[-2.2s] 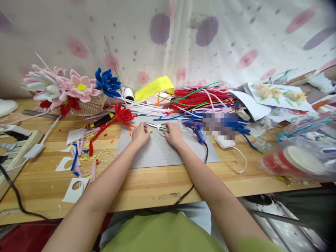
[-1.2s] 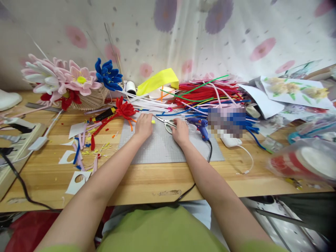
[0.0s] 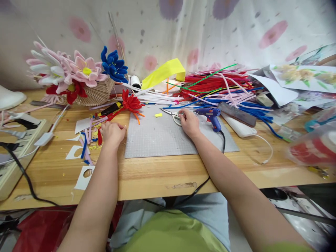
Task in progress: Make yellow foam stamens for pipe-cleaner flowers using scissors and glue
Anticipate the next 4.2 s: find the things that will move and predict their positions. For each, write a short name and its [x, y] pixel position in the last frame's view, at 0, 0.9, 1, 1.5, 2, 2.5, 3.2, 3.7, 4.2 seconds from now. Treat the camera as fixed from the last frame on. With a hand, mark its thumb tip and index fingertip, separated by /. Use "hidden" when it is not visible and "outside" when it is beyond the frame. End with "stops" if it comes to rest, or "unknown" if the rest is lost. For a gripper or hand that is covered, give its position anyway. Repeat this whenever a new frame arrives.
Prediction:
left hand: [125, 127]/[122, 129] [155, 128]/[151, 113] [156, 128]/[151, 113] [155, 125]/[148, 115] [154, 122]/[152, 117] [154, 125]/[150, 118] [152, 124]/[144, 120] [144, 121]/[136, 119] [151, 112]/[145, 108]
right hand: [180, 114]/[179, 113] [159, 127]/[158, 117] [159, 127]/[158, 117] [158, 127]/[157, 116] [159, 127]/[160, 115] [162, 128]/[161, 114] [160, 128]/[154, 121] [171, 118]/[169, 115] [191, 103]/[190, 103]

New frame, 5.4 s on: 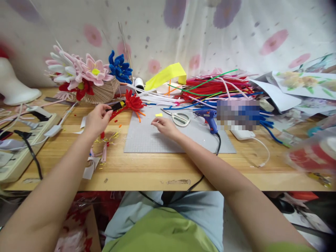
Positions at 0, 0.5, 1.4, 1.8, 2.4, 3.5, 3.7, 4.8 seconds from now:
left hand: [113, 112]/[111, 110] [111, 133]/[111, 125] [128, 130]/[123, 121] [131, 129]/[128, 113] [131, 128]/[129, 111] [112, 123]/[115, 120] [109, 121]/[111, 119] [164, 132]/[164, 119]
right hand: [152, 122]/[152, 124] [128, 122]/[129, 124] [130, 127]/[131, 123] [131, 125]/[132, 122] [130, 127]/[133, 122] [164, 118]/[163, 113] [166, 119]/[162, 113] [167, 120]/[165, 114]

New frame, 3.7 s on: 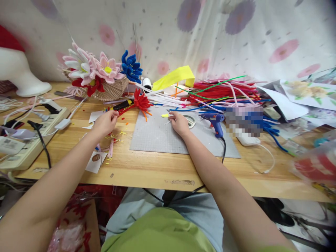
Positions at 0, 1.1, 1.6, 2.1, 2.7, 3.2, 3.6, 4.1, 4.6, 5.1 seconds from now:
left hand: [117, 118]/[119, 116] [170, 132]/[170, 120] [161, 125]/[167, 114] [138, 122]/[137, 117] [138, 128]/[137, 125] [163, 117]/[166, 114] [145, 115]/[150, 108] [116, 138]/[117, 129] [108, 147]/[113, 139] [135, 126]/[131, 116]
right hand: [172, 120]/[169, 114] [173, 120]/[171, 115] [184, 113]/[184, 108] [182, 112]/[183, 108] [182, 113]/[184, 108] [182, 113]/[184, 108] [184, 114]/[184, 109] [181, 115]/[180, 111] [181, 115]/[180, 111] [171, 119]/[169, 116]

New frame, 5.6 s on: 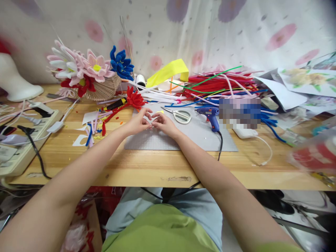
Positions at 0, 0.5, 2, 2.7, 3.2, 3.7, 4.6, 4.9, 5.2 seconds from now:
square white card with round hole: [89, 164] [89, 164] [89, 164] [95, 157] [105, 146] [114, 136] stops
short blue pipe-cleaner piece: [89, 135] [89, 135] [93, 142] [92, 134] [93, 132] [94, 131] [88, 128] [84, 127] [84, 127]
left hand: [153, 127]/[151, 114] [137, 124]/[136, 110] [99, 137]/[99, 122] [96, 141]/[99, 125] unknown
right hand: [151, 123]/[152, 118] [165, 113]/[166, 110] [170, 115]/[164, 114] [170, 115]/[165, 114] [139, 128]/[134, 126] [125, 138]/[120, 133] [127, 134]/[123, 131] [129, 128]/[127, 123] [140, 119]/[141, 113]

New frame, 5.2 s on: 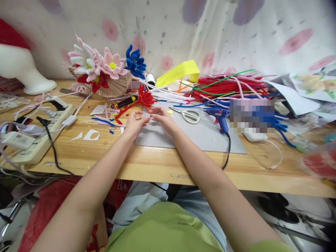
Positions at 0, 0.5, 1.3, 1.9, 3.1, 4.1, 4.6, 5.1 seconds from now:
square white card with round hole: [123, 130] [123, 130] [123, 130] [123, 130] [123, 130] [123, 130] [128, 131] [132, 124]
left hand: [150, 117]/[143, 114] [153, 116]/[146, 114] [158, 123]/[154, 114] [158, 123]/[151, 116] [167, 113]/[167, 102] [120, 132]/[127, 123] [117, 136]/[130, 129] [132, 122]/[130, 108]
right hand: [151, 116]/[152, 110] [161, 121]/[161, 116] [159, 123]/[158, 116] [162, 116]/[163, 111] [190, 112]/[188, 113] [189, 113]/[187, 114] [189, 113]/[187, 115] [187, 112]/[186, 111]

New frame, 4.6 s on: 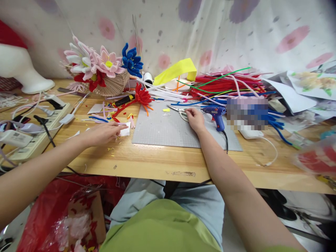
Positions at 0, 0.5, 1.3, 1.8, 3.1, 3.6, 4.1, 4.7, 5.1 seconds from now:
square white card with round hole: [125, 130] [127, 122] [141, 122] [141, 122] [141, 122] [147, 121] [127, 117] stops
left hand: [114, 134]/[127, 128] [128, 120]/[127, 107] [160, 127]/[159, 114] [162, 124]/[157, 114] [117, 109]/[110, 102] [153, 125]/[147, 107] [144, 121]/[149, 112] [143, 118]/[143, 115] [118, 111]/[116, 103]
right hand: [186, 111]/[184, 113] [184, 110]/[183, 109] [161, 121]/[164, 115] [165, 115]/[168, 111] [169, 110]/[169, 107] [183, 107]/[180, 105] [184, 114]/[182, 114] [183, 107]/[184, 111] [185, 105]/[183, 108]

